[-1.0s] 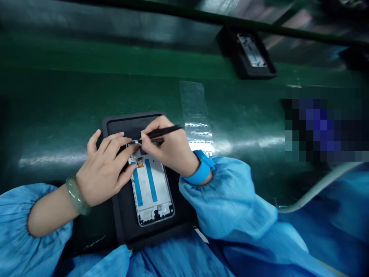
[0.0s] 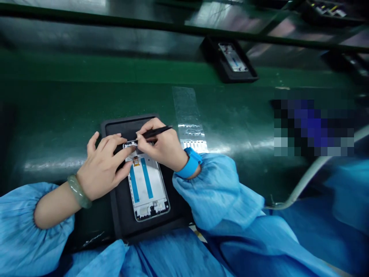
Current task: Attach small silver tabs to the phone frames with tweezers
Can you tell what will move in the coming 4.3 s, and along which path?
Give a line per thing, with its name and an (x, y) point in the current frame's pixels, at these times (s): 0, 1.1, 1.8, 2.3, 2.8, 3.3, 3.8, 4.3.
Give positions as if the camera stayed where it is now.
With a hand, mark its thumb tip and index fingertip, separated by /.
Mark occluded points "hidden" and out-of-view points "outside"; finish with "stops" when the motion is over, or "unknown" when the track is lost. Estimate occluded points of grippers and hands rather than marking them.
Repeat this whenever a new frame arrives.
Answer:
black tweezers: (153, 132) (231, 111) (230, 129) (230, 131) (206, 135) (159, 134) (153, 140) (157, 128)
black tray with phone frame: (146, 178) (145, 181) (115, 119) (117, 132) (145, 179) stops
left hand: (128, 161)/(133, 149) (148, 170)/(151, 160) (146, 136)/(142, 135) (113, 120)/(102, 109) (124, 168)/(122, 155) (123, 157)/(132, 150) stops
right hand: (140, 136)/(140, 136) (202, 108)/(206, 109) (213, 128)/(215, 129) (211, 129)/(213, 129) (180, 132)/(182, 129) (141, 137)/(143, 135) (140, 139)/(138, 139) (139, 134)/(141, 132)

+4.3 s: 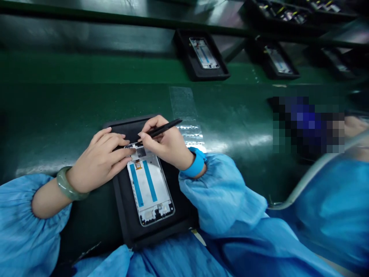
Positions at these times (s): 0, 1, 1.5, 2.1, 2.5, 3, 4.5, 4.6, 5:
black tweezers: (160, 130) (232, 109) (236, 125) (238, 127) (255, 125) (214, 151) (207, 153) (205, 153) (203, 150)
black tray with phone frame: (150, 183) (162, 188) (188, 195) (114, 23) stops
clear sheet of silver tabs: (190, 135) (190, 135) (190, 135) (190, 135) (190, 135) (189, 151) (185, 156) (186, 157) (185, 152)
left hand: (127, 158)/(134, 152) (180, 185)/(166, 173) (199, 173)/(169, 163) (105, 85)/(88, 64) (185, 155)/(185, 128) (191, 165)/(190, 137) (186, 154)/(188, 142) (187, 153)/(188, 143) (187, 149)/(187, 146)
right hand: (141, 136)/(143, 135) (206, 103)/(205, 106) (219, 121)/(220, 123) (221, 123)/(220, 125) (249, 117)/(229, 119) (209, 153)/(202, 144) (199, 160)/(194, 143) (198, 158)/(194, 143) (199, 154)/(195, 142)

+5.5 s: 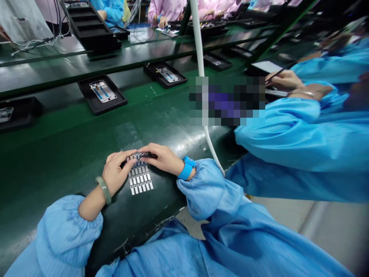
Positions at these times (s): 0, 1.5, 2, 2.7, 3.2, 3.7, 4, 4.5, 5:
black tweezers: (148, 155) (153, 152) (154, 150) (152, 155) (147, 166) (172, 142) (166, 142) (152, 149) (157, 143)
clear sheet of silver tabs: (136, 162) (141, 161) (143, 160) (142, 163) (144, 168) (136, 184) (133, 177) (134, 170) (139, 164)
left hand: (134, 159)/(136, 151) (139, 160)/(138, 160) (139, 160)/(138, 156) (139, 162)/(139, 162) (141, 163)/(139, 169) (144, 188)/(143, 160) (142, 187)/(142, 162) (140, 173)/(137, 153) (141, 163)/(135, 143)
right hand: (142, 159)/(137, 151) (140, 160)/(141, 160) (142, 155)/(146, 160) (141, 161)/(143, 162) (141, 170)/(139, 169) (162, 146)/(154, 144) (163, 135)/(155, 146) (141, 153)/(146, 152) (148, 142)/(152, 143)

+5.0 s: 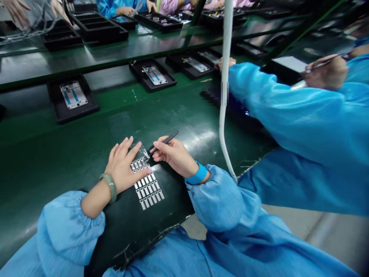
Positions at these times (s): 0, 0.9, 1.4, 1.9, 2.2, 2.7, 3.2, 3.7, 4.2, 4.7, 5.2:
black tweezers: (163, 144) (165, 140) (135, 155) (90, 169) (94, 171) (95, 171) (95, 171) (94, 171) (94, 172) (92, 156) (84, 158)
black tray with phone frame: (73, 97) (70, 128) (91, 212) (95, 229) (96, 221) stops
clear sheet of silver tabs: (142, 166) (131, 146) stops
small silver tab: (145, 153) (146, 145) (112, 171) (66, 190) (72, 188) (73, 188) (73, 188) (73, 187) (73, 187) hidden hidden
left hand: (145, 164)/(138, 142) (80, 155)/(83, 151) outside/(117, 266) (80, 206)/(79, 196) (81, 205)/(80, 194) (81, 205)/(80, 194) (81, 206)/(80, 193) (81, 206)/(80, 194) (81, 204)/(83, 188) (81, 202)/(83, 187) (82, 201)/(83, 185)
right hand: (153, 142)/(157, 144) (157, 140)/(159, 138) (122, 162)/(131, 154) (72, 181)/(86, 170) (77, 183)/(87, 176) (77, 182)/(87, 177) (77, 181)/(86, 177) (77, 182)/(85, 179) (78, 182)/(85, 178) (71, 170)/(84, 161) (68, 170)/(74, 166)

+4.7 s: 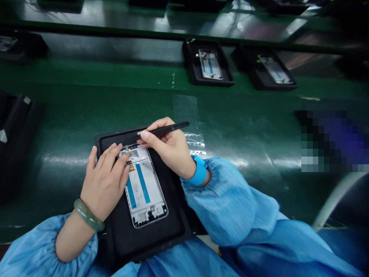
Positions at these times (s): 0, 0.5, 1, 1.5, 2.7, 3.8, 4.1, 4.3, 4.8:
black tweezers: (164, 129) (147, 127) (147, 131) (144, 135) (144, 137) (142, 142) (141, 141) (139, 139) (140, 131)
right hand: (140, 134)/(149, 131) (129, 132)/(133, 130) (133, 141)/(132, 136) (133, 142)/(130, 139) (131, 144)/(129, 141) (128, 145)/(127, 143) (128, 145)/(127, 144) (127, 144)/(126, 141) (128, 139)/(130, 136)

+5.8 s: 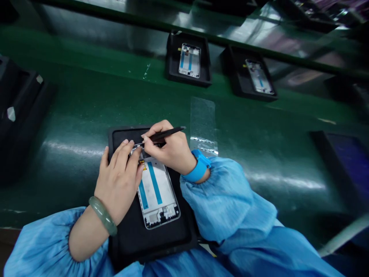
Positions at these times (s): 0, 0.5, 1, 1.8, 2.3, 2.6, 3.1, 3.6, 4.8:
black tweezers: (162, 135) (164, 135) (164, 138) (164, 139) (167, 136) (162, 137) (162, 135) (158, 141) (262, 128)
right hand: (145, 138)/(147, 137) (144, 139)/(147, 138) (144, 141)/(147, 140) (143, 142)/(147, 141) (144, 140)/(149, 139) (142, 141)/(145, 138) (144, 138)/(147, 138) (144, 141)/(143, 141) (242, 119)/(244, 121)

